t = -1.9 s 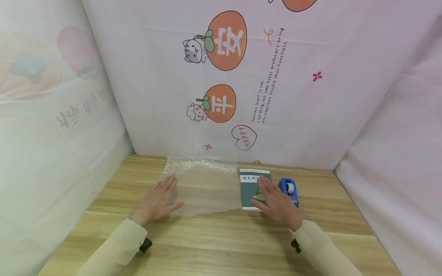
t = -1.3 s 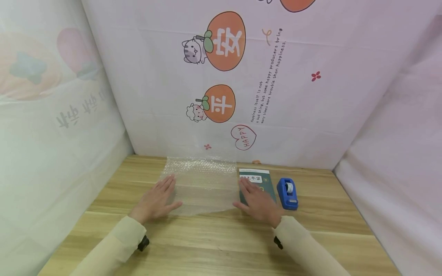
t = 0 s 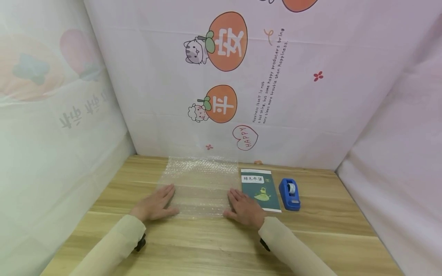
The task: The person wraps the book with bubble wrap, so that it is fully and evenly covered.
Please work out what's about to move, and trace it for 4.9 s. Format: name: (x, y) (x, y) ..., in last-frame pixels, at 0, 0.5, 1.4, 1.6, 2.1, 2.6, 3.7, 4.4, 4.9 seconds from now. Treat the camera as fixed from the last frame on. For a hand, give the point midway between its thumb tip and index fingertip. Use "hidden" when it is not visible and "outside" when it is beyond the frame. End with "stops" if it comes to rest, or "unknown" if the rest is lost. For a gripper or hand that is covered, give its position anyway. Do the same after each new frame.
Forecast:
left hand: (180, 198) (182, 199) (190, 203) (192, 203) (200, 205) (193, 199) (186, 199) (185, 199) unknown
right hand: (231, 203) (231, 202) (222, 201) unknown

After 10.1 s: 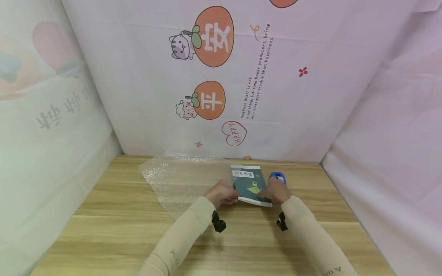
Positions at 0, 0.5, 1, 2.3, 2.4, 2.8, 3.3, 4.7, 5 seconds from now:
green book: (249, 185) (249, 184) (250, 183) (259, 177) (260, 176) (254, 171) (238, 168) (194, 174) (193, 176)
left hand: (243, 195) (243, 194) (241, 194) (249, 192) (248, 190) (242, 186) (224, 184) (180, 189) (180, 190)
right hand: (268, 193) (268, 194) (271, 193) (278, 187) (278, 186) (272, 182) (256, 178) (211, 185) (210, 186)

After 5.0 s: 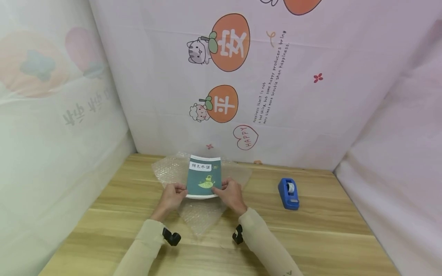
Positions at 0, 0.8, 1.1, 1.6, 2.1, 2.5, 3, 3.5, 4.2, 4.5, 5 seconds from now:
clear bubble wrap sheet: (202, 190) (202, 190) (202, 190) (202, 190) (202, 190) (202, 190) (202, 190) (202, 191) (211, 194) (216, 195) (224, 197)
green book: (204, 177) (202, 180) (202, 180) (202, 180) (201, 181) (201, 181) (201, 181) (202, 180) (210, 183) (216, 185) (223, 186)
left hand: (191, 191) (189, 193) (189, 193) (188, 193) (183, 192) (185, 192) (187, 197) (188, 199) (196, 203) unknown
right hand: (220, 188) (219, 193) (220, 192) (218, 193) (224, 188) (229, 190) (228, 196) (230, 198) (238, 203) (243, 205) (252, 207)

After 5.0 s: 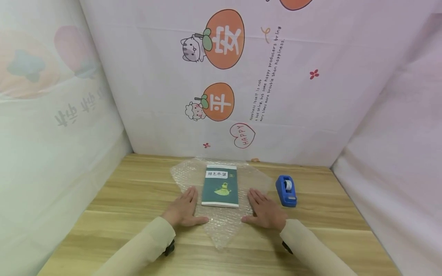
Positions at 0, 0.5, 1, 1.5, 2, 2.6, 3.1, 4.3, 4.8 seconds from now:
right hand: (249, 206) (255, 206) (264, 201) (278, 194) (283, 195) (278, 194) (272, 189) (263, 176) (254, 176)

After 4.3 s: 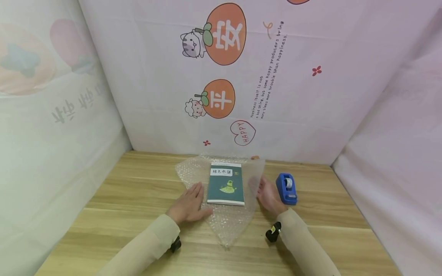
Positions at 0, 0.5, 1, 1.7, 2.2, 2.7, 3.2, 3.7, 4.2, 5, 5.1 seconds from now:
right hand: (263, 174) (255, 174) (250, 174) (241, 178) (236, 184) unknown

